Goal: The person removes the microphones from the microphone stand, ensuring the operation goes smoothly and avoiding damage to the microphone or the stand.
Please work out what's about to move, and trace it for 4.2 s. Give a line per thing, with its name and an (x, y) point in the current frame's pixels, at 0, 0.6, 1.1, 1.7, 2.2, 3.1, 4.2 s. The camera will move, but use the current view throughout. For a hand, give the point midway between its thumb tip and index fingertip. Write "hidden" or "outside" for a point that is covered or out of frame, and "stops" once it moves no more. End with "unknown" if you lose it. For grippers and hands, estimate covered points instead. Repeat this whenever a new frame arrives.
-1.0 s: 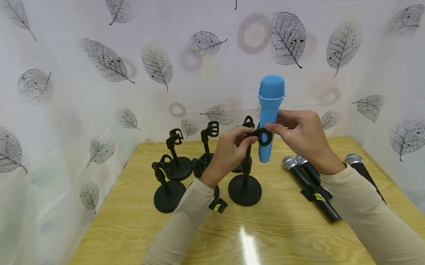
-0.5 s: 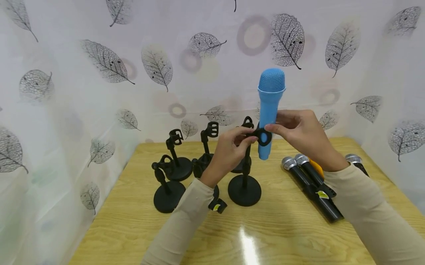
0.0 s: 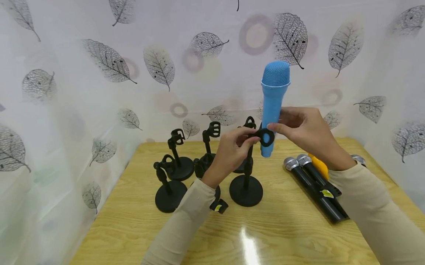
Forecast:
blue microphone: (272, 107) (275, 100) (273, 99) (284, 90) (294, 80) (325, 72) (291, 136)
right hand: (268, 118) (269, 116) (269, 118) (275, 111) (281, 104) (305, 91) (293, 142)

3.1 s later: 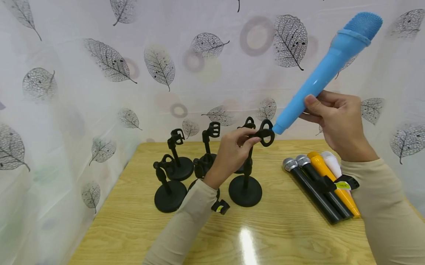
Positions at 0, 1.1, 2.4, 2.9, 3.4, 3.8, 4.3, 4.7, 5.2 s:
blue microphone: (325, 73) (291, 136) (279, 185) (276, 182) stops
black microphone stand with ring clip: (248, 166) (243, 166) (237, 166) stops
left hand: (260, 135) (253, 136) (246, 136) (245, 136) (235, 157) (235, 173) (243, 172) stops
right hand: (305, 92) (292, 143) (290, 191) (289, 193) (289, 183) (274, 165) (245, 166) (237, 168) (234, 167)

